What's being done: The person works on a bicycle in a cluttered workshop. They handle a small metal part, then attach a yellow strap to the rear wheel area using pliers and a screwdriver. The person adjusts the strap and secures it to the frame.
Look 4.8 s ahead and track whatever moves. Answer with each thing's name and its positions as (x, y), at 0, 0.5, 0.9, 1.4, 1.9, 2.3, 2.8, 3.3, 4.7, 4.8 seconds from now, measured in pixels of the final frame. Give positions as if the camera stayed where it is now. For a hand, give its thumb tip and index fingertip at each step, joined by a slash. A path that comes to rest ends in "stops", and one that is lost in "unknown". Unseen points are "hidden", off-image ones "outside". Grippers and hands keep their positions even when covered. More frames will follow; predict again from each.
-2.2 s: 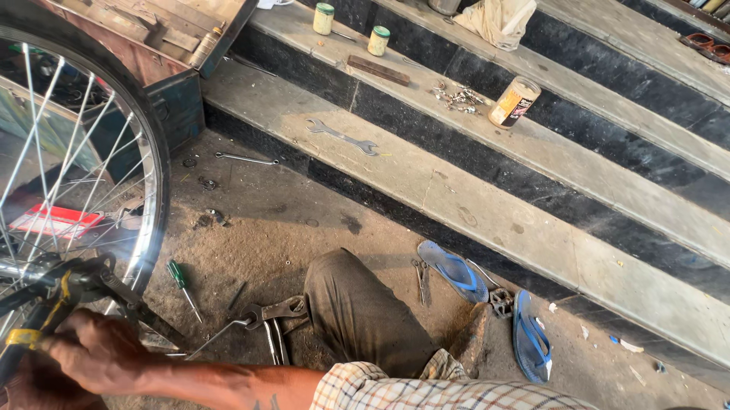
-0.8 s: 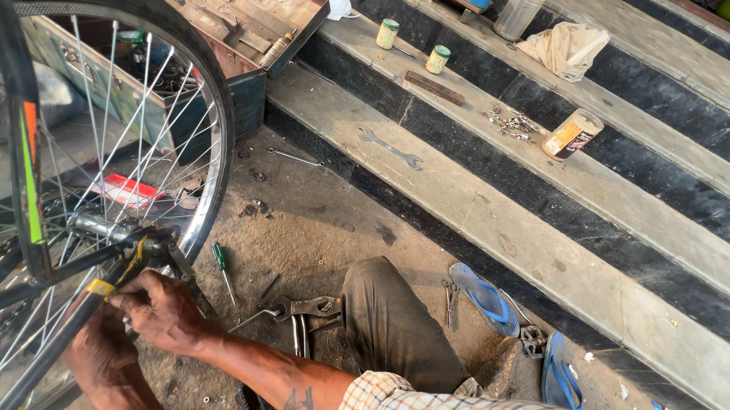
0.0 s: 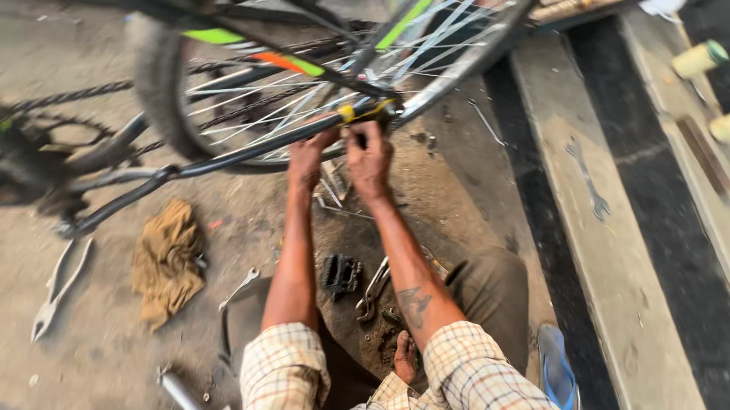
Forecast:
yellow metal clamp strap: (347, 114) (360, 108) (365, 105) (363, 109) (352, 111) (346, 114) (346, 114) (346, 114) (307, 125) (304, 126)
left hand: (333, 119)/(335, 108) (349, 108)/(353, 101) (361, 104)/(364, 100) (356, 105)/(359, 97) (341, 109)/(347, 111) (311, 138)/(306, 132) (320, 182)/(319, 167) (340, 208)/(348, 188) (272, 140)/(278, 116) (270, 141)/(274, 116)
right hand: (347, 131)/(354, 128) (363, 122)/(367, 123) (376, 115)/(374, 118) (380, 115)/(375, 121) (362, 122)/(355, 123) (341, 132)/(334, 132) (322, 165)/(313, 171) (341, 174)/(334, 175) (285, 161)/(281, 149) (281, 153)/(277, 136)

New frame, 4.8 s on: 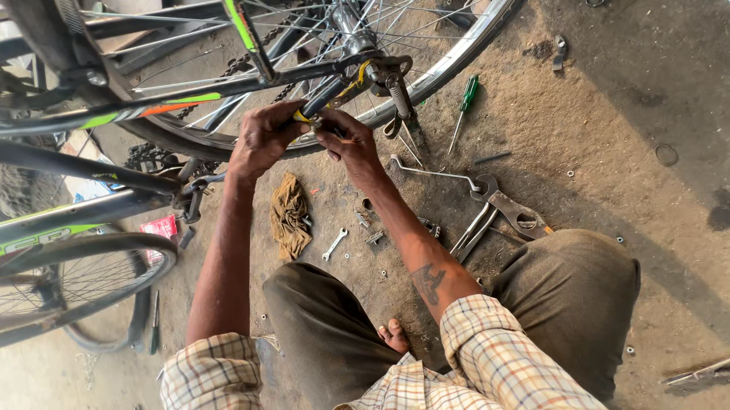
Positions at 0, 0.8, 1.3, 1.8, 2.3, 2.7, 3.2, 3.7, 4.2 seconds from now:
yellow metal clamp strap: (302, 117) (306, 118) (301, 119) (302, 121) (303, 119) (306, 113) (314, 102) (320, 95) (321, 94)
small metal bolt: hidden hidden hidden (314, 131) (340, 147) (358, 158) (378, 171) (368, 150) (355, 121)
left hand: (307, 127)/(307, 101) (331, 131)/(303, 106) (314, 126)/(303, 106) (322, 141)/(300, 97) (324, 133)/(297, 98) (320, 127)/(304, 99) (332, 110)/(323, 81) (337, 102)/(330, 75) (339, 97)/(328, 77)
right hand: (320, 135)/(318, 118) (319, 130)/(315, 120) (317, 121)/(307, 116) (325, 129)/(318, 125) (324, 125)/(315, 128) (331, 137)/(324, 128) (370, 172)/(365, 165) (378, 152)/(371, 144) (359, 123)/(357, 116)

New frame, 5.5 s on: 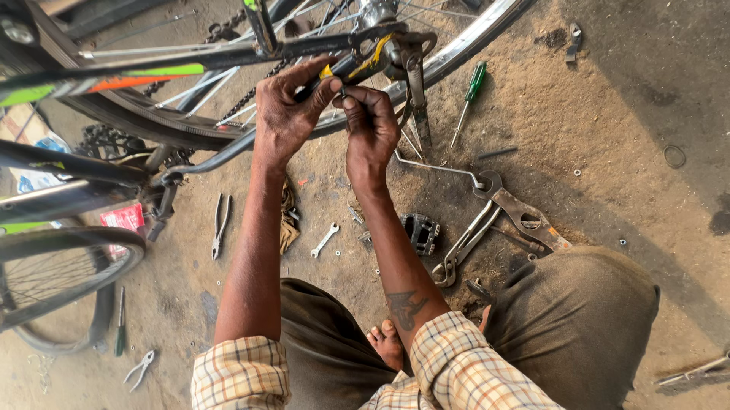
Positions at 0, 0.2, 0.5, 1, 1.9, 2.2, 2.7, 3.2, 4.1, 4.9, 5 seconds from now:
yellow metal clamp strap: (326, 72) (325, 73) (328, 72) (342, 61) (378, 41) (391, 33) (405, 27) (404, 31) (409, 28) (414, 25) (418, 23)
left hand: (344, 83)/(329, 55) (341, 83)/(328, 58) (340, 78)/(332, 66) (355, 64)/(342, 76) (391, 23)/(375, 43) (383, 2)/(384, 44) (365, 77)/(379, 65) (377, 36)/(378, 10) (388, 39)/(382, 12) (396, 39)/(393, 22) (396, 37)/(395, 21)
right hand: (349, 96)/(348, 91) (350, 93)/(352, 88) (349, 93)/(353, 91) (353, 83)/(353, 84) (400, 58)/(390, 57) (393, 49)/(391, 31) (404, 42)/(400, 49) (413, 54)/(415, 55) (427, 56)/(417, 58) (418, 51)/(419, 52) (428, 48)/(420, 47)

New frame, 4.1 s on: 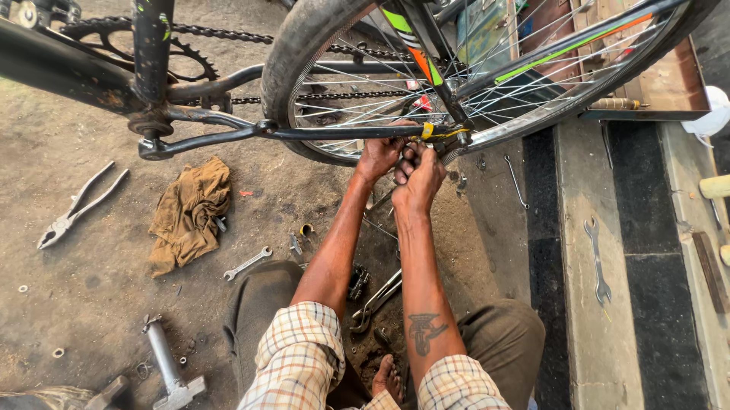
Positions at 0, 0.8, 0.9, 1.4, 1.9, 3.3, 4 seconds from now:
yellow metal clamp strap: (428, 131) (427, 130) (428, 131) (426, 131) (425, 131) (389, 135) (389, 135)
steel combination pliers: (68, 216) (68, 216) (68, 216) (68, 216) (68, 216) (68, 216) (84, 198)
left hand: (419, 130)/(426, 114) (416, 132)/(418, 121) (415, 130)/(417, 121) (418, 129)/(424, 113) (414, 142)/(421, 117) (389, 121)/(384, 113) (87, 218)/(78, 206)
right hand: (423, 152)/(416, 149) (421, 146)/(418, 147) (424, 148)/(418, 144) (427, 148)/(417, 150) (432, 165)/(430, 156) (346, 240)/(344, 234) (345, 253)/(342, 247)

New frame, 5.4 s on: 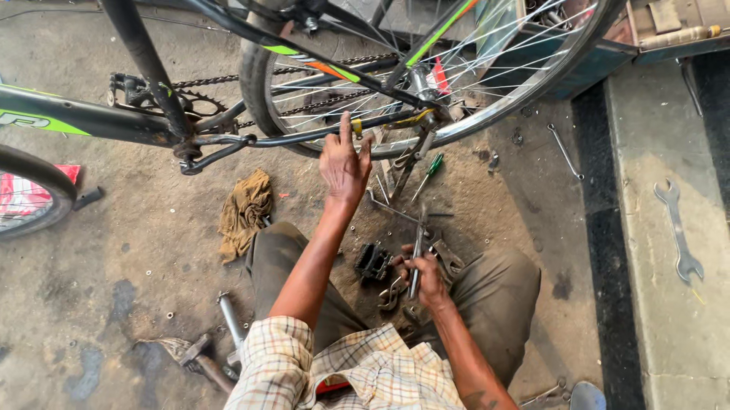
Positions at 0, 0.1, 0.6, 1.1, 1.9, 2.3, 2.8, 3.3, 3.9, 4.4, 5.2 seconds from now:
yellow metal clamp strap: (357, 128) (357, 128) (354, 122) (392, 108) (411, 164) (449, 177) (442, 203) (452, 204) (435, 237) (419, 238) (421, 258)
steel combination pliers: (419, 237) (417, 235) (400, 238) (383, 241) (446, 241) (465, 237) (462, 250) (466, 254) (453, 278) (442, 277) (464, 290)
left hand: (370, 138)/(342, 114) (369, 134)/(343, 109) (361, 127)/(358, 117) (394, 110)/(389, 108) (405, 159)/(415, 136) (428, 177)/(451, 152) (432, 212)/(455, 175) (431, 212)/(444, 210) (416, 229)/(422, 247) (406, 207)/(414, 236) (403, 265)/(412, 271)
right hand: (410, 261)/(403, 249) (409, 259)/(402, 247) (400, 260)/(391, 257) (382, 261)/(376, 258) (435, 277)/(427, 256) (456, 279)/(441, 259) (454, 293)/(448, 291) (459, 295)/(454, 294) (456, 329)/(448, 330) (450, 331)/(442, 329) (489, 332)/(478, 336)

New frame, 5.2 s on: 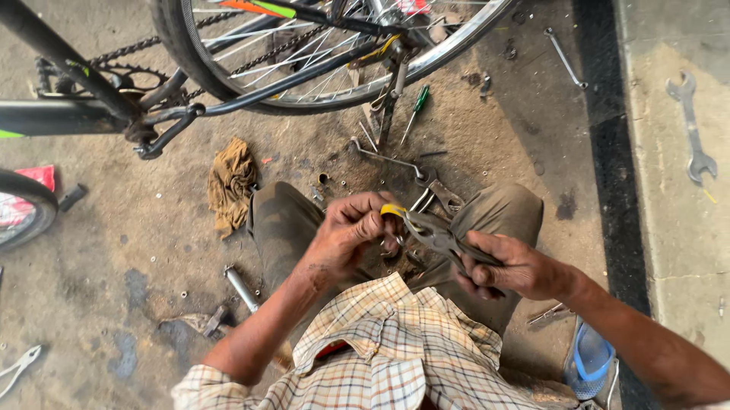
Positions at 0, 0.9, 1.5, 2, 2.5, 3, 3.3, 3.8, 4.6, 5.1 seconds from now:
yellow metal clamp strap: (392, 211) (412, 153) (432, 170) (443, 183) (448, 188) (433, 164) (450, 173) (427, 165) (366, 124) hidden
steel combination pliers: (440, 239) (442, 199) (493, 190) (522, 187) (519, 178) (510, 172) (513, 180) (498, 167) (461, 152) (381, 211)
left hand: (376, 220)/(391, 223) (403, 178)/(425, 148) (437, 197)/(446, 156) (462, 207)/(464, 169) (474, 210)/(470, 172) (460, 166)/(465, 135) (456, 181)/(470, 161) (448, 190)/(453, 145) (373, 128)/(377, 104) (361, 57)/(353, 45)
right hand: (480, 271)/(472, 276) (441, 250)/(451, 212) (495, 219)/(516, 195) (540, 195)/(588, 170) (558, 171)/(573, 166) (552, 184)/(568, 169) (560, 174)/(579, 166) (551, 157)/(559, 154) (485, 169)/(485, 151) (395, 225)/(396, 229)

